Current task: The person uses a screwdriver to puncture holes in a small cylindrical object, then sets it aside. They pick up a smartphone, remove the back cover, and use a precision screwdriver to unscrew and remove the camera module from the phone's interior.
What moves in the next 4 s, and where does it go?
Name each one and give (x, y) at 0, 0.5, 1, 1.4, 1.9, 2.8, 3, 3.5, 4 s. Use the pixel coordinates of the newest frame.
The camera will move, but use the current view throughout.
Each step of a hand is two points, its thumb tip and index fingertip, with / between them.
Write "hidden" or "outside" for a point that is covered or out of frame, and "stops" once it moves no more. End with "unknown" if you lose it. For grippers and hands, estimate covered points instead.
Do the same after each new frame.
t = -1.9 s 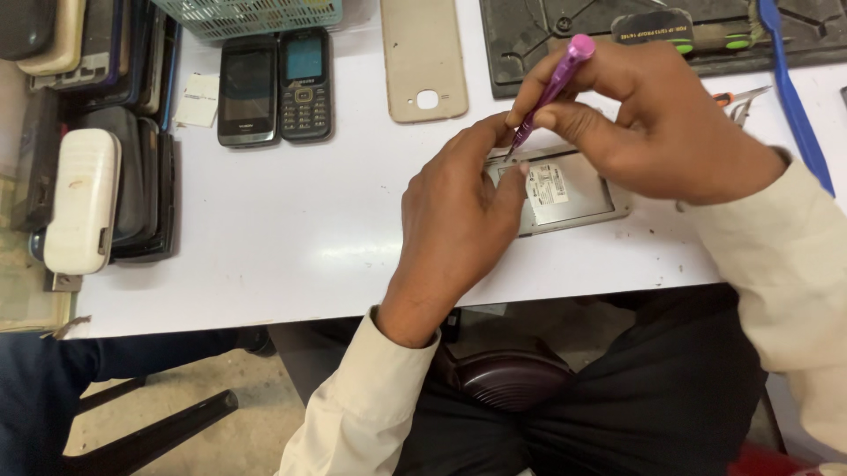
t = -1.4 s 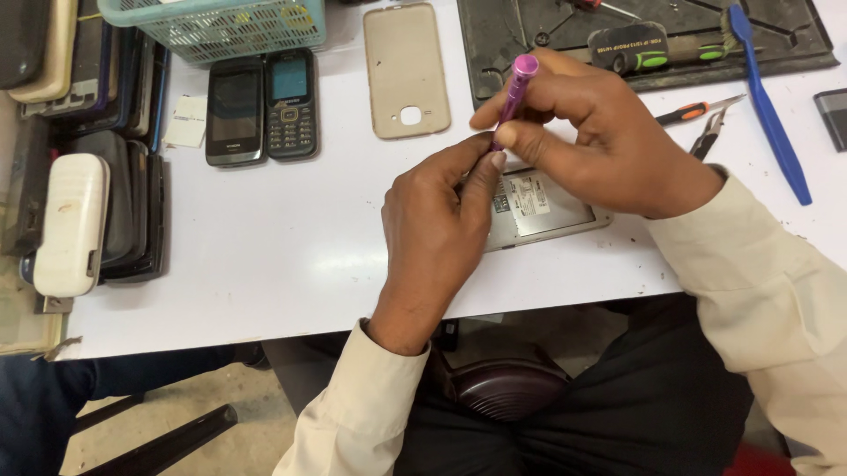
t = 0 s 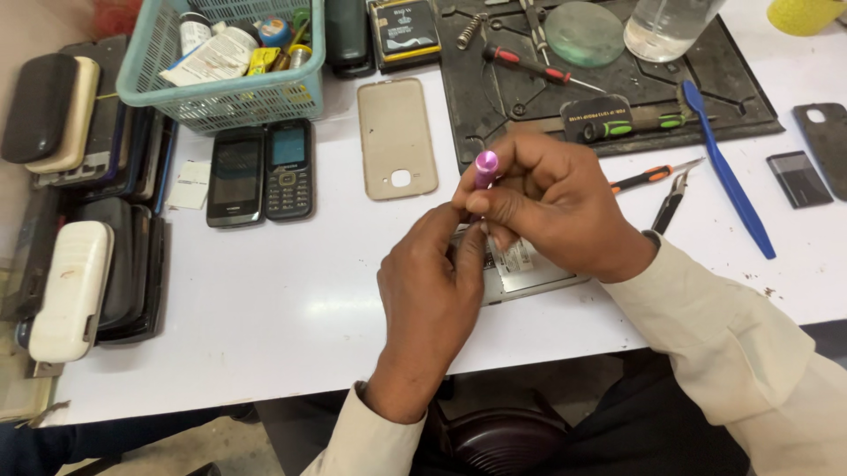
purple precision screwdriver: (483, 182) (492, 175) (492, 171) (495, 173) (491, 176) (434, 175) (393, 198) (405, 204) (401, 205)
left hand: (477, 228)/(473, 217) (481, 221)/(474, 209) (480, 217)/(475, 204) (481, 220)/(474, 203) (483, 222)/(473, 211) (454, 210)/(455, 193) (427, 237)/(433, 225) (429, 251)/(430, 251) (423, 252)/(427, 250)
right hand: (478, 197)/(473, 184) (481, 191)/(479, 182) (483, 188)/(480, 173) (488, 193)/(480, 172) (485, 190)/(475, 177) (478, 219)/(476, 204) (475, 245)/(485, 227) (470, 240)/(485, 224) (466, 239)/(489, 219)

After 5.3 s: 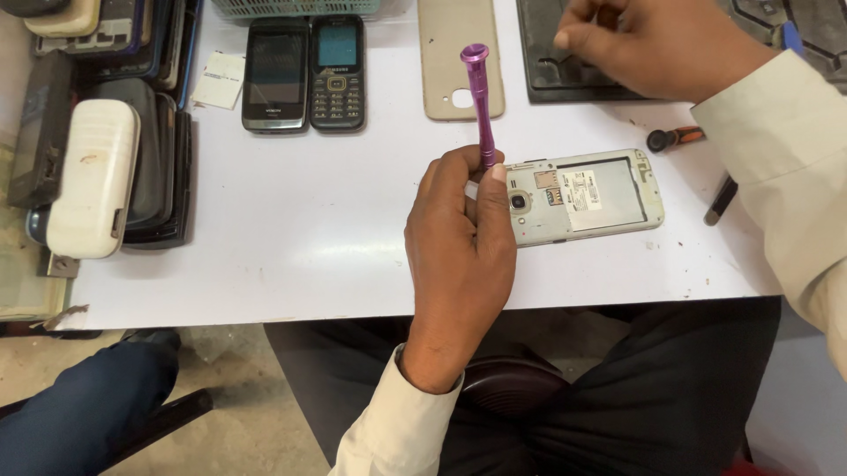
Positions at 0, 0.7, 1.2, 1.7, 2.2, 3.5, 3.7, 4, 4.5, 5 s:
purple precision screwdriver: (483, 119) (529, 122) (575, 165) (568, 177) (565, 192) (516, 209) (538, 188) (541, 186) (541, 199) (546, 196)
silver smartphone without back cover: (573, 197) (573, 197) (573, 197) (559, 214) (559, 203) (558, 209) (553, 220) (567, 200) (554, 222) (567, 203)
left hand: (498, 169)/(500, 161) (523, 185)/(522, 163) (480, 247)/(450, 150) (498, 253)/(473, 153) (497, 251)/(471, 158) (493, 251)/(479, 170) (508, 244)/(487, 178) (524, 232)/(522, 199) (535, 241)/(527, 211) (541, 253)/(529, 206)
right hand: (563, 40)/(576, 41) (531, 163)/(512, 118) (548, 191)/(551, 165) (543, 200)/(548, 175) (530, 218)/(540, 190) (523, 232)/(487, 214) (536, 210)/(504, 193) (541, 225)/(521, 189) (544, 210)/(527, 195) (529, 216)/(523, 169)

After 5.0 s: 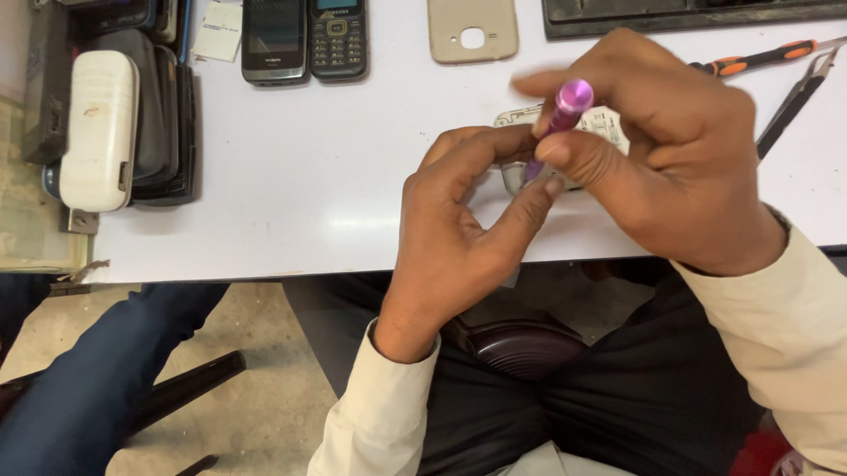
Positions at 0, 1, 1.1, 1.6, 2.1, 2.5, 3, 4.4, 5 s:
purple precision screwdriver: (557, 127) (548, 131) (557, 128) (553, 132) (553, 145) (502, 112) (453, 110) (467, 65) (469, 61)
silver smartphone without back cover: (582, 138) (583, 136) (586, 134) (585, 137) (585, 142) (605, 127) stops
left hand: (552, 191)/(540, 142) (548, 180)/(530, 163) (552, 182)/(532, 164) (552, 186)/(532, 164) (548, 182)/(528, 173) (526, 162)/(515, 133) (490, 138)/(483, 124) (491, 95)/(491, 75) (491, 88)/(494, 73)
right hand: (537, 148)/(532, 97) (548, 158)/(548, 85) (542, 148)/(541, 101) (530, 155)/(524, 110) (526, 183)/(546, 132) (549, 178)/(541, 147) (522, 184)/(529, 166) outside outside

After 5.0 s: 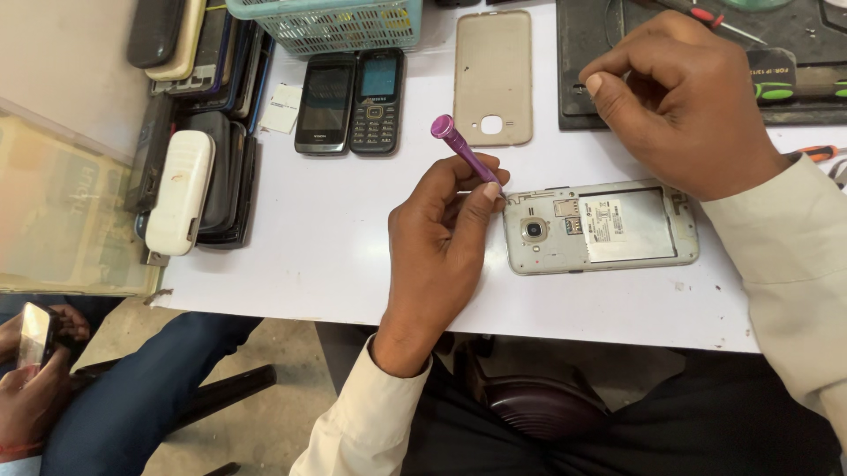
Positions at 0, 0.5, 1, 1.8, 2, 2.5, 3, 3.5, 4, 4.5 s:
purple precision screwdriver: (472, 160) (474, 157) (498, 159) (538, 135) (557, 137) (616, 91) (600, 108) (605, 115) (598, 120) (607, 109)
silver smartphone without back cover: (601, 226) (601, 226) (601, 226) (601, 226) (601, 226) (601, 226) (641, 197) (653, 183) (650, 184) (642, 180)
left hand: (490, 185)/(496, 170) (493, 185)/(499, 167) (500, 189)/(512, 163) (520, 175)/(534, 145) (536, 181)/(551, 158) (593, 156)/(594, 146) (597, 221)/(595, 133) (598, 171)/(608, 164) (595, 260)/(603, 104) (597, 237)/(614, 81)
right hand: (591, 87)/(593, 79) (592, 88)/(596, 82) (595, 87)/(596, 83) (528, 149)/(544, 125) (545, 156)/(567, 131) (608, 97)/(612, 81) (600, 110)/(603, 100) (612, 128)/(582, 111) (614, 114)/(585, 105) (599, 125)/(616, 90)

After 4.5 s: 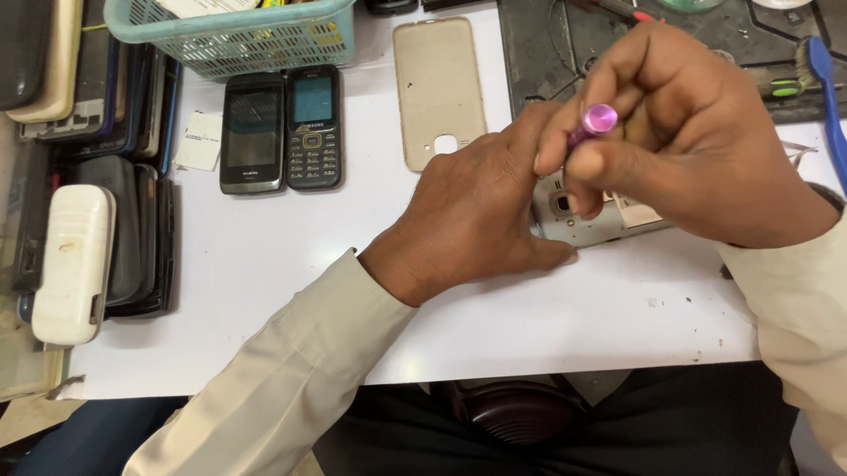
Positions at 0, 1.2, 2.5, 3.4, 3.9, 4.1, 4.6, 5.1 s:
purple precision screwdriver: (581, 136) (570, 171) (571, 178) (565, 175) (570, 168) (572, 167) (571, 168) (577, 171)
silver smartphone without back cover: (619, 205) (625, 232) (629, 237) stops
left hand: (574, 260)/(580, 99) (561, 301)/(568, 164) (507, 233)/(528, 205) (518, 235)/(521, 216) (520, 237)/(525, 219) (521, 238)/(532, 216) (518, 236)/(538, 211) (519, 236)/(528, 223)
right hand: (575, 154)/(588, 114) (599, 165)/(573, 153) (608, 164)/(564, 156) (603, 161)/(557, 146) (585, 185)/(560, 132) (593, 153)/(567, 150) (607, 150)/(559, 140) (610, 148)/(571, 144)

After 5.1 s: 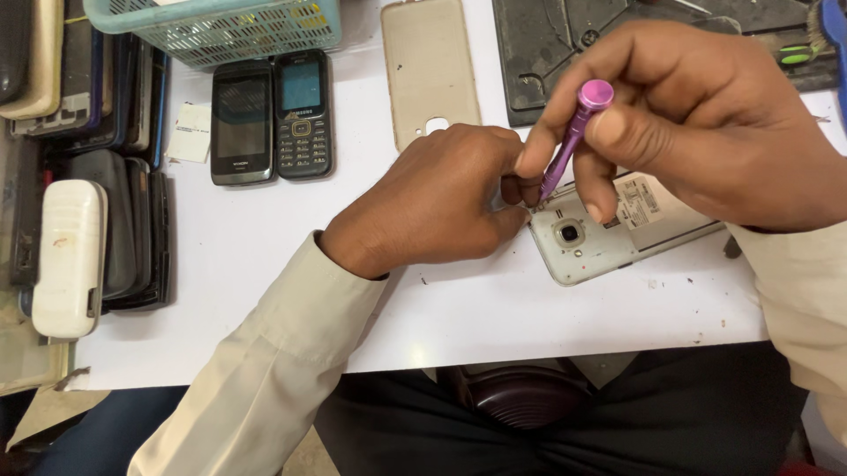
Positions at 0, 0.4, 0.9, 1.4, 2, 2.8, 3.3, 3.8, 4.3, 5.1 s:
purple precision screwdriver: (568, 145) (621, 86) (620, 79) (629, 74) (641, 76) (652, 99) (700, 93) (719, 96) (686, 94) (618, 126)
silver smartphone without back cover: (623, 217) (625, 217) (625, 217) (625, 217) (625, 217) (626, 214) (601, 209) (598, 204) (494, 177) (498, 180)
left hand: (513, 217)/(522, 203) (519, 214)/(527, 204) (538, 209)/(519, 201) (531, 132)/(518, 126) (525, 82)/(507, 78) (589, 305)/(573, 169) (491, 259)/(525, 150) (567, 270)/(581, 146) (532, 238)/(513, 137) (529, 237)/(524, 137)
right hand: (601, 120)/(562, 118) (679, 15)/(612, 42) (688, 2)/(631, 31) outside/(649, 53) outside/(664, 47) (678, 14)/(647, 77) (777, 25)/(716, 103) (781, 57)/(735, 105) (753, 19)/(698, 98) (631, 73)/(622, 104)

